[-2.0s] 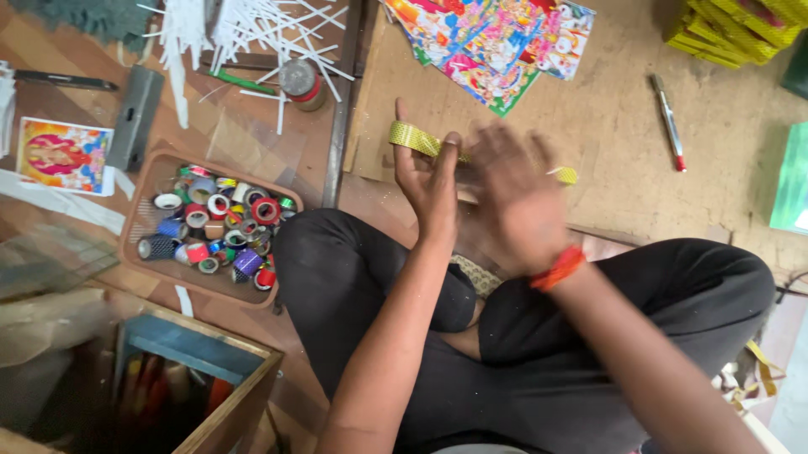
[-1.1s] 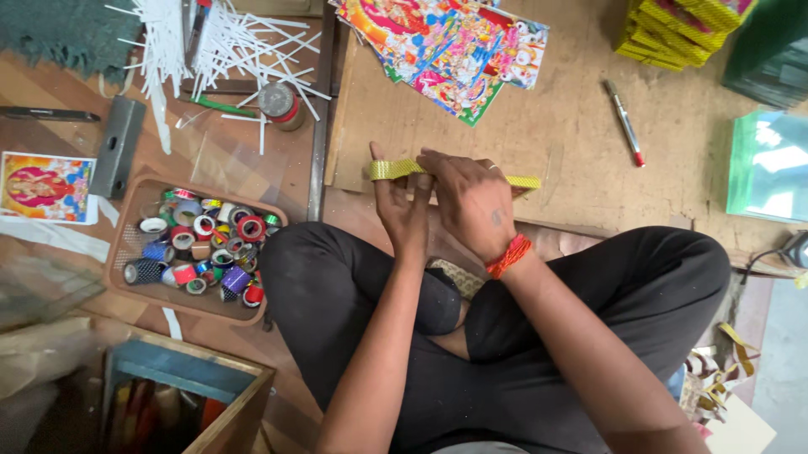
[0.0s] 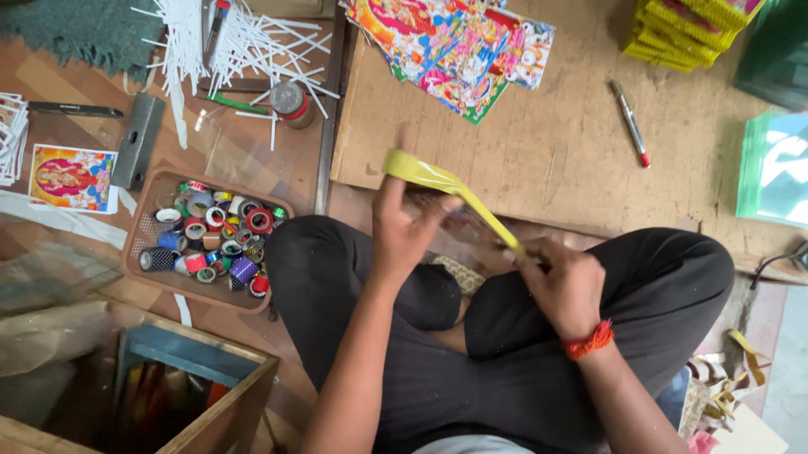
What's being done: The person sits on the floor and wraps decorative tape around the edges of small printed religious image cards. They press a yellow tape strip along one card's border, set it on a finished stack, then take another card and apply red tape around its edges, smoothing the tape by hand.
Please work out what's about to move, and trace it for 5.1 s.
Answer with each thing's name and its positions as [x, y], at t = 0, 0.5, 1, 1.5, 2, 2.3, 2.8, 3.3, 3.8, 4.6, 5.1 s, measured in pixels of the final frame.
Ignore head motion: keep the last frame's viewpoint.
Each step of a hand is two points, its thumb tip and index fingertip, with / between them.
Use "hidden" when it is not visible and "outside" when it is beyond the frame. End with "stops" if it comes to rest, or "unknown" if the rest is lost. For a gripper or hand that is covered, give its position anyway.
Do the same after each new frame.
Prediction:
yellow-bordered picture card: [470, 227] [484, 262] [472, 262] [470, 264] [462, 266] [465, 268] [453, 266] [484, 263] [465, 297] [479, 273] [475, 270]
yellow tape roll: [399, 164] [438, 188] [408, 190] [404, 200] [397, 204] [396, 203] [388, 218] [403, 213] [377, 280] [419, 259] [438, 243]
narrow clear glass strip: hidden hidden hidden hidden [553, 165] [553, 165] [553, 165] [553, 165] [553, 165] [533, 201] [510, 278]
left hand: [459, 202]/[406, 136] [471, 208]/[446, 179] [455, 208]/[414, 164] [449, 215]/[407, 172] [441, 217]/[397, 176] [431, 215]/[394, 175] [446, 232]/[390, 190] [458, 222]/[402, 188] [425, 281]/[371, 249] [465, 300]/[424, 228] [475, 297]/[445, 211]
right hand: [509, 254]/[531, 250] [504, 277]/[506, 259] [498, 272]/[496, 253] [524, 237]/[515, 238] [507, 262]/[493, 227] [444, 229]/[450, 208] [465, 268]/[470, 235] [545, 288]/[537, 260] [546, 183]/[575, 132] [544, 200]/[542, 158] [492, 280]/[515, 266]

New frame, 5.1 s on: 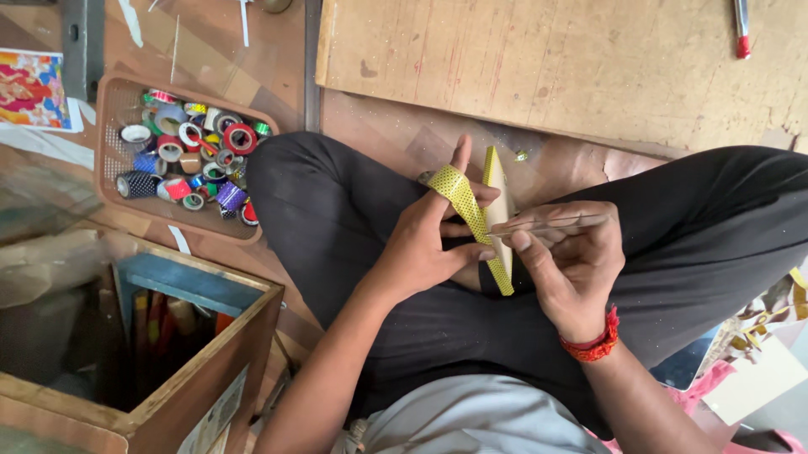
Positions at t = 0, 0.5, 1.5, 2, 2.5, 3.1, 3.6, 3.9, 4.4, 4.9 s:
yellow-bordered picture card: [497, 221] [497, 220] hidden hidden hidden [528, 280] [529, 281] [519, 284] [512, 269] [482, 157]
yellow tape roll: [448, 183] [433, 174] hidden hidden [437, 207] [434, 221] [446, 222] [434, 214] [427, 213] [350, 79]
left hand: [495, 254]/[460, 136] [480, 263]/[417, 142] unknown
right hand: [521, 234]/[556, 217] [540, 187]/[572, 181] unknown

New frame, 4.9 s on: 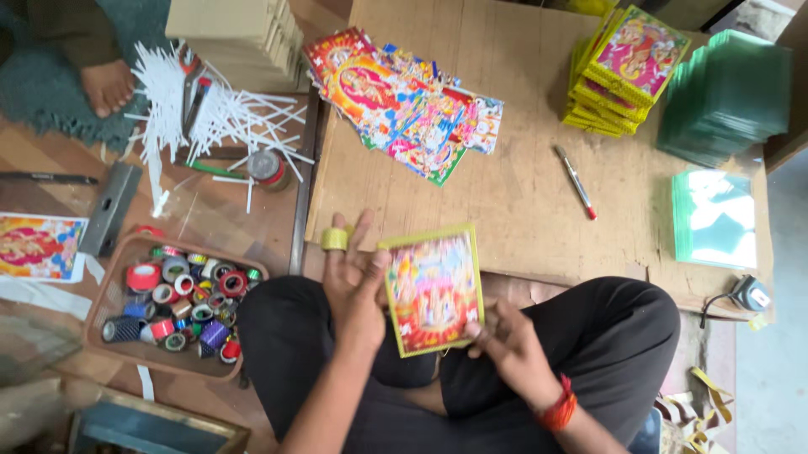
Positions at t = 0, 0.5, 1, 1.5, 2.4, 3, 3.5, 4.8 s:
yellow-bordered picture card: [433, 290] [506, 71] [517, 48] stops
yellow tape roll: [335, 238] [353, 211] [346, 202] [339, 194] [357, 158] stops
tan backing board: [217, 13] [217, 13] [217, 13] [217, 13] [217, 13] outside [303, 180] [444, 243]
left hand: [380, 258]/[342, 218] [383, 218]/[361, 202] [373, 184]/[350, 161] [337, 217]/[323, 189] [265, 13]/[212, 8] [186, 28]/[162, 6] [283, 201]/[285, 188] [368, 73]/[339, 74]
right hand: [470, 324]/[470, 306] [525, 63]/[523, 63] [503, 171]/[512, 144] [511, 204]/[517, 178] [500, 167]/[507, 147] [511, 168]/[516, 149] [542, 204]/[548, 181] unknown

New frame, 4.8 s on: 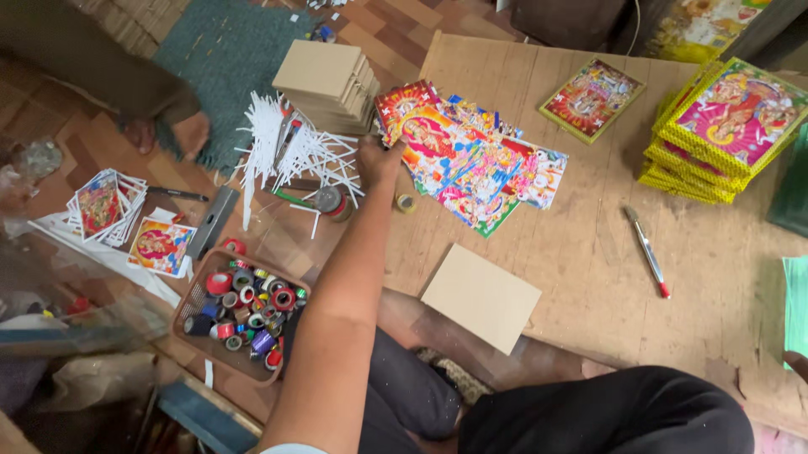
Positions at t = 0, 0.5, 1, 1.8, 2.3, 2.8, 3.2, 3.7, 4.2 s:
tan backing board: [481, 298] [481, 298] [481, 298] [481, 298] [481, 298] [481, 298] [480, 296] [468, 294] [456, 285]
orange goddess picture print: [427, 137] [400, 119] [460, 186] [488, 303] [475, 305] [455, 299] [464, 290] [461, 286] [452, 278]
clear glass pane: hidden hidden hidden outside outside [472, 295] [474, 292] [465, 290] [455, 281]
left hand: [407, 135]/[381, 136] [366, 108]/[359, 112] [444, 182]/[446, 175] [462, 329]/[460, 292] [433, 332]/[436, 299] [415, 319]/[404, 273] [420, 304]/[423, 283] [418, 292]/[419, 274] [410, 279]/[412, 260]

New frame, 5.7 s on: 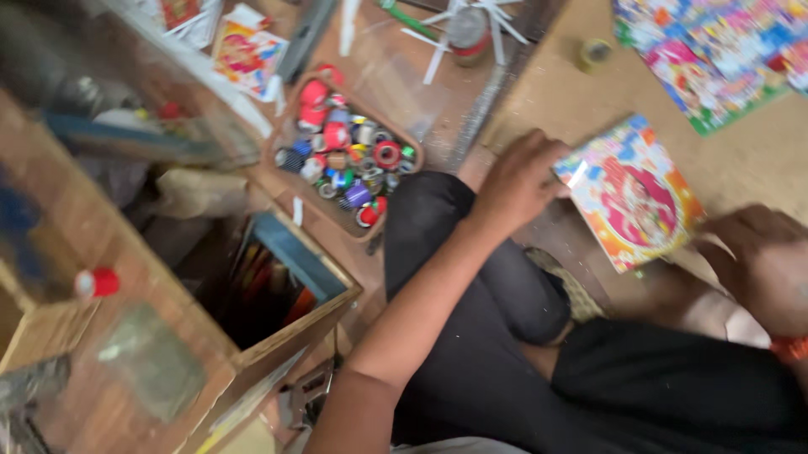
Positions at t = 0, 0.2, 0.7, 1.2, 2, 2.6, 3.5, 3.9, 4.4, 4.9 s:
thick red tape roll: [336, 135] [336, 135] [342, 117] [599, 294] [602, 348] [589, 344] [587, 346] [702, 276] [785, 275] [795, 273]
small red dotted tape roll: [314, 167] [314, 167] [314, 167] [314, 167] [314, 167] [314, 167] [314, 167] [313, 166] [312, 164] [605, 302]
left hand: [565, 190]/[567, 150] [463, 151]/[451, 124] [312, 132]/[295, 119] [654, 359]/[681, 324] [552, 439]/[574, 397] [522, 399]/[547, 365] [514, 406]/[524, 377] [306, 184]/[293, 176] [295, 184]/[271, 176] [534, 397]/[541, 383]
right hand: [703, 251]/[701, 240] [691, 255]/[688, 244] [740, 259]/[756, 215] [658, 378]/[658, 351] [573, 437]/[564, 403] [546, 410]/[546, 378] [535, 399]/[533, 370] [672, 337]/[685, 317] [755, 298]/[788, 284] [563, 373]/[555, 353]

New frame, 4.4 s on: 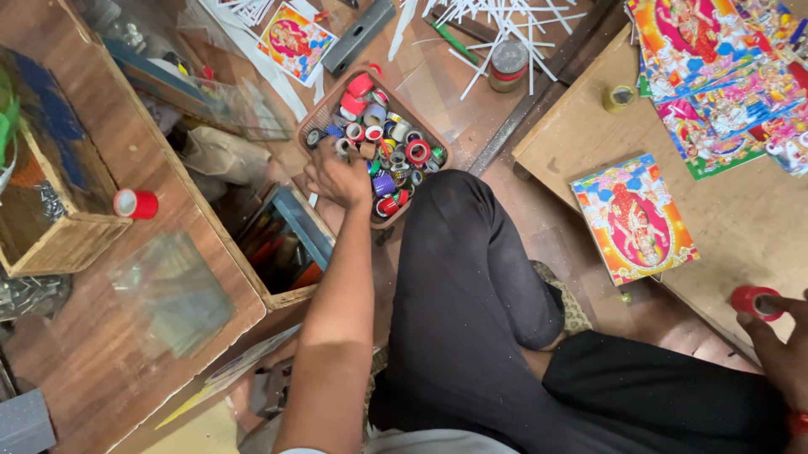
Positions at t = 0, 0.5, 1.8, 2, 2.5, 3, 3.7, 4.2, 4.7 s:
small red dotted tape roll: [343, 149] [614, 299] [641, 398] [640, 404] [644, 416] [643, 413] [645, 434] [643, 428] [625, 412]
left hand: [353, 149]/[334, 136] [597, 321]/[614, 301] [738, 397]/[744, 381] [726, 406]/[739, 404] [722, 413]/[741, 418] [719, 407]/[737, 410] [732, 431]/[740, 424] [734, 409]/[772, 398] [703, 398]/[708, 390]
right hand: [741, 305]/[768, 295] [612, 316]/[604, 301] [760, 375]/[721, 394] [760, 380]/[722, 406] [769, 389]/[731, 421] [775, 387]/[727, 414] [792, 411]/[738, 428] [787, 403]/[741, 421] [742, 382]/[707, 402]

